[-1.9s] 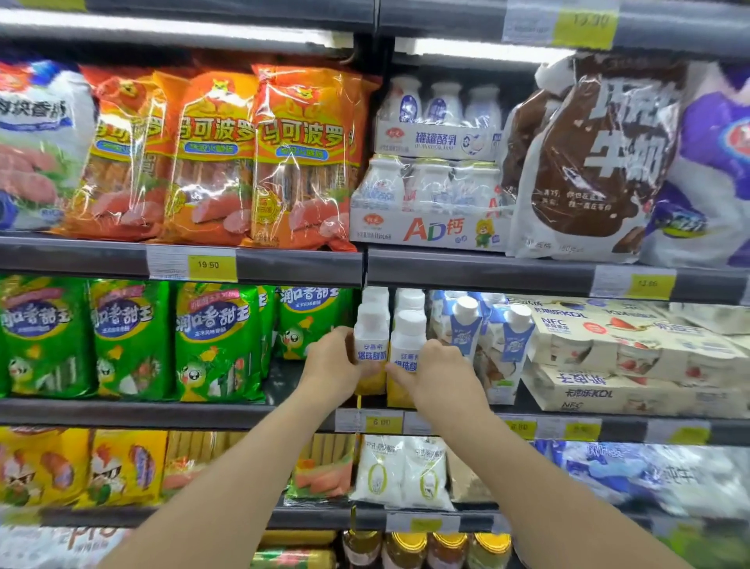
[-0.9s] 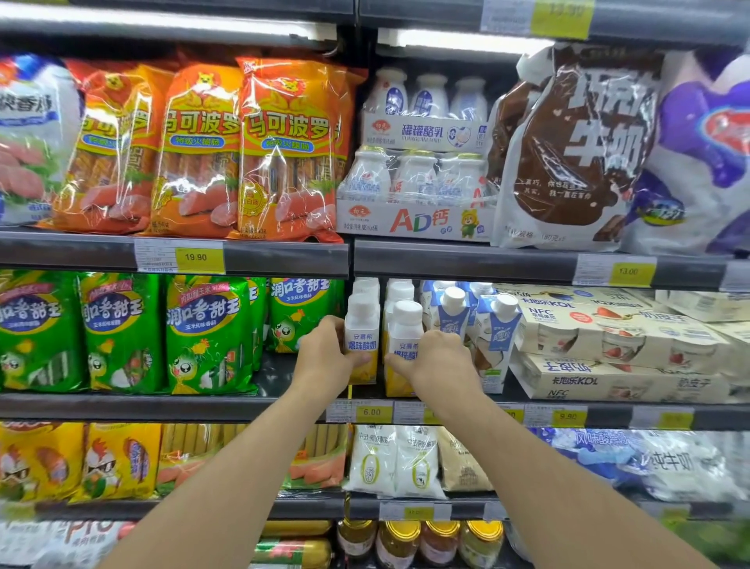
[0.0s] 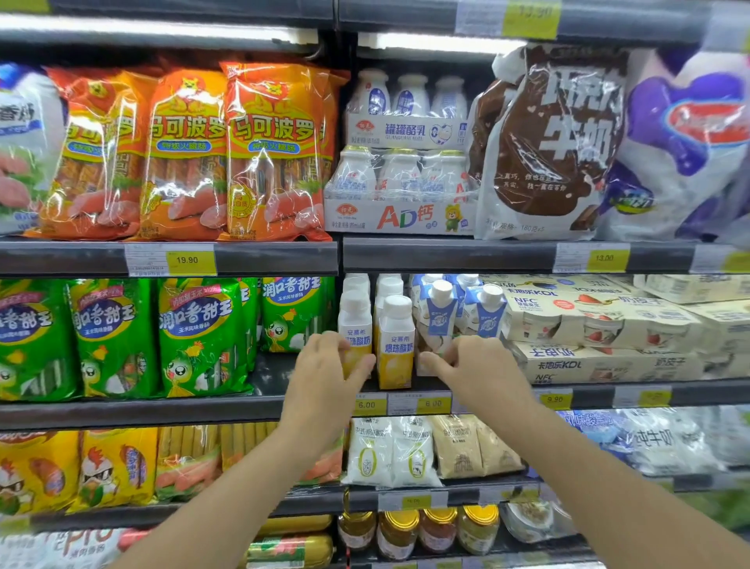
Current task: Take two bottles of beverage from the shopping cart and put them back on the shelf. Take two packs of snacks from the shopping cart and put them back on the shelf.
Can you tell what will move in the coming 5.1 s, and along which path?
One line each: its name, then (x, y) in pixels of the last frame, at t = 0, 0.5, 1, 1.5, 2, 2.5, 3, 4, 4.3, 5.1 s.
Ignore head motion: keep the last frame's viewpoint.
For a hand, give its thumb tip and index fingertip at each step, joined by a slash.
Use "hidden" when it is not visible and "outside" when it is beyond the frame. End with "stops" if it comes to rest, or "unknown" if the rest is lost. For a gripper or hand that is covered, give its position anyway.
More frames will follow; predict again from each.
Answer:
left hand: (374, 355)/(353, 343) (685, 456)/(650, 384) outside outside outside outside outside outside outside outside
right hand: (419, 350)/(445, 365) outside outside unknown

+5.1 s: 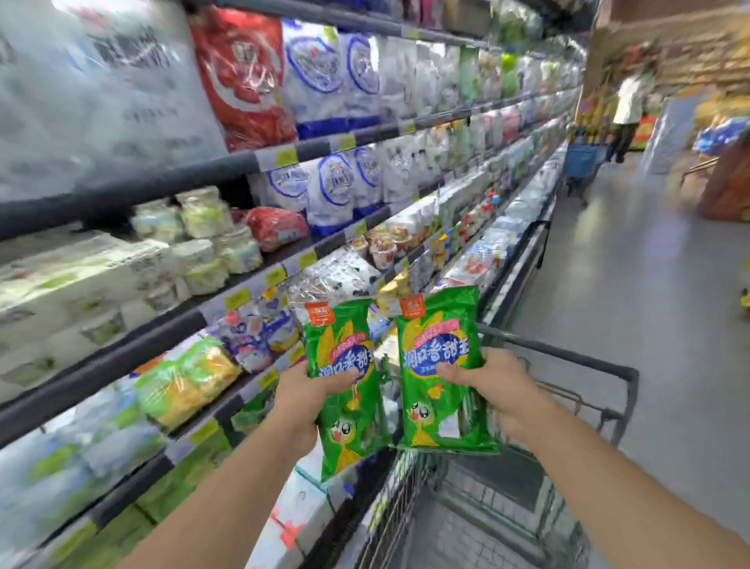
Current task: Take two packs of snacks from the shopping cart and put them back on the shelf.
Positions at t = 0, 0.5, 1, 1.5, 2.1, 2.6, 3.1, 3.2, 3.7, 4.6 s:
green corn sausage pack: (346, 385) outside hidden hidden hidden hidden hidden hidden hidden hidden
green corn sausage pack: (443, 372) outside hidden hidden hidden hidden hidden hidden hidden hidden
left hand: (354, 383)/(342, 370) outside unknown
right hand: (428, 376)/(435, 368) outside unknown

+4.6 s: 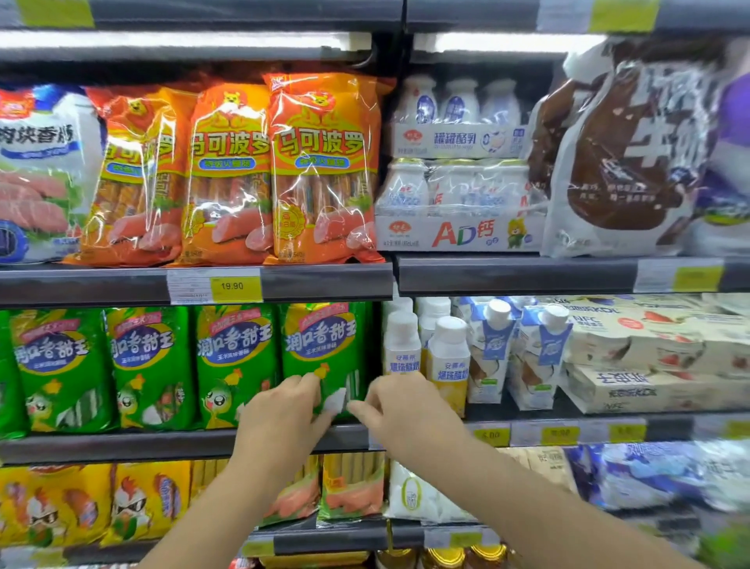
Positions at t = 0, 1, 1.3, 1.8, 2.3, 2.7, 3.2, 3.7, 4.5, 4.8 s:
white and yellow yogurt bottle: (449, 365) (449, 365) (451, 364) (454, 365) (469, 357) stops
blue and white coconut drink carton: (489, 352) (489, 352) (489, 352) (489, 352) (489, 352) (494, 339) (491, 334) (494, 336) (492, 357) (492, 357)
left hand: (340, 408)/(318, 408) (424, 393)/(385, 370) (423, 394)/(388, 373) (422, 400)/(386, 372) (523, 376)/(493, 334) (521, 349)/(474, 296) (510, 341)/(473, 297) (514, 344)/(475, 295) (464, 396)/(426, 365) (442, 389)/(408, 370)
right hand: (359, 401)/(384, 421) (439, 404)/(456, 415) (438, 402)/(460, 415) (452, 408)/(466, 410) (536, 401)/(557, 392) (529, 397)/(544, 411) (526, 397)/(546, 410) (525, 394)/(547, 407) (522, 378)/(550, 398) (521, 386)/(544, 397)

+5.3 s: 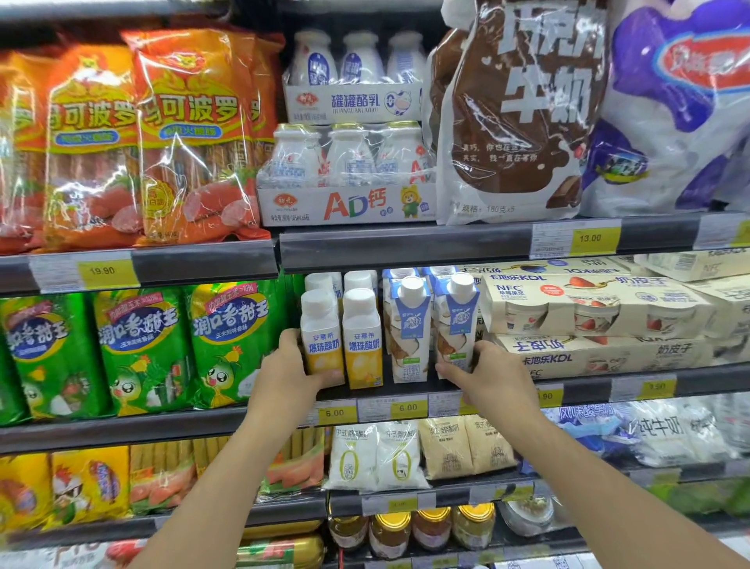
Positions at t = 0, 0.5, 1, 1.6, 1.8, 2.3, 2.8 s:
left hand: (341, 372)/(310, 338) (334, 382)/(301, 364) (373, 375)/(340, 387) (344, 377)/(313, 392) (341, 374)/(302, 393) (340, 371)/(301, 389) (335, 375)/(300, 390)
right hand: (438, 358)/(460, 366) (438, 358)/(460, 365) (438, 362)/(460, 366) (445, 368)/(459, 369) (446, 369)/(459, 371) (415, 376)/(462, 364) (413, 374)/(463, 365)

